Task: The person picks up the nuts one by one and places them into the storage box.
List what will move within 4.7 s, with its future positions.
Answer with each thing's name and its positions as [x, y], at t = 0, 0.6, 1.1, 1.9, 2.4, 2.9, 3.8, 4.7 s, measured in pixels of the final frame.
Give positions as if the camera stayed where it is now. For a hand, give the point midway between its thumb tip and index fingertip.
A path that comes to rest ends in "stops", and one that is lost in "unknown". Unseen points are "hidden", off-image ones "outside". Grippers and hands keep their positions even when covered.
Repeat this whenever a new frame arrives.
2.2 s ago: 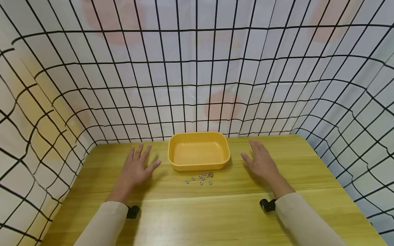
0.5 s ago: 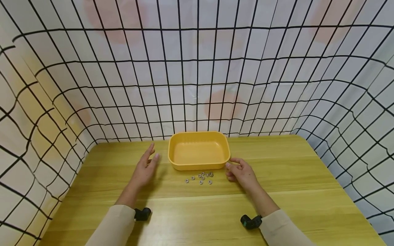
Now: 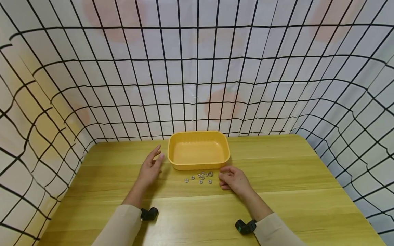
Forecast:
small silver nut: [210, 182] [210, 182] [210, 182] [210, 181] [210, 182] [210, 180] [209, 173] [210, 157]
left hand: [165, 149] [169, 148] [173, 148] [175, 150] stops
right hand: [222, 172] [213, 180] [212, 181] [211, 183] [212, 183] [211, 182] [211, 174] [211, 157]

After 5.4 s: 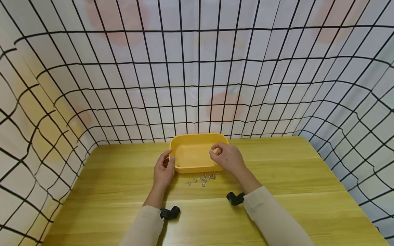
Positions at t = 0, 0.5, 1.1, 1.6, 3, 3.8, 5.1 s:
small silver nut: [211, 151] [207, 147] [202, 149] [202, 149] hidden hidden [216, 157]
right hand: [214, 151] [209, 149] [204, 150] [204, 149] [206, 144] [213, 152] [219, 174]

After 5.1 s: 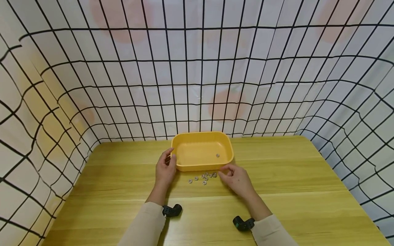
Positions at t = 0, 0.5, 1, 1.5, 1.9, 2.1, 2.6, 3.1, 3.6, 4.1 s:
larger silver nut: [214, 175] [214, 175] [214, 175] [214, 175] [213, 176] [212, 177] [210, 176] [209, 175] [208, 173] [208, 166]
right hand: [221, 173] [220, 176] [216, 176] [216, 177] [216, 178] [215, 179] [213, 179] [211, 178] [211, 175] [211, 169]

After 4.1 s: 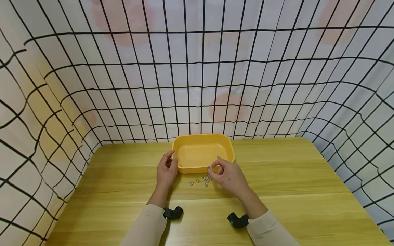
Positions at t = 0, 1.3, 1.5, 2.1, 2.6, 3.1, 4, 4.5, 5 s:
larger silver nut: [209, 168] [207, 152] [207, 152] [206, 149] [205, 145] [204, 144] [203, 151] stops
right hand: [212, 171] [211, 155] [210, 154] [209, 151] [208, 147] [207, 145] [206, 151] stops

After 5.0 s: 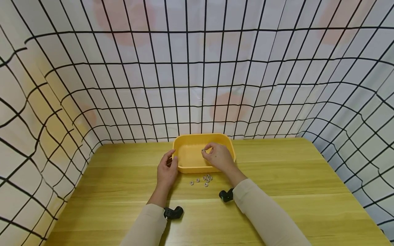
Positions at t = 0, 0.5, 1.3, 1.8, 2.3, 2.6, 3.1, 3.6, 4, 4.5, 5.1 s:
larger silver nut: [203, 151] [205, 155] [208, 161] stops
right hand: [206, 151] [206, 149] [208, 143] [210, 153] [212, 167] [214, 172] [216, 178] [214, 179] stops

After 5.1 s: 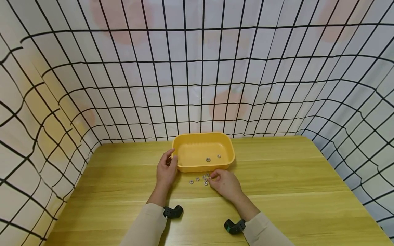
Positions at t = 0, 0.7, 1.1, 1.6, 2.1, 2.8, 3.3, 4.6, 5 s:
small silver nut: [209, 178] [210, 179] [209, 178] [211, 177] [210, 174] [210, 171] [210, 166] [206, 154] [204, 152]
right hand: [212, 179] [212, 180] [212, 179] [213, 178] [212, 177] [212, 173] [212, 169] [208, 155] [207, 154]

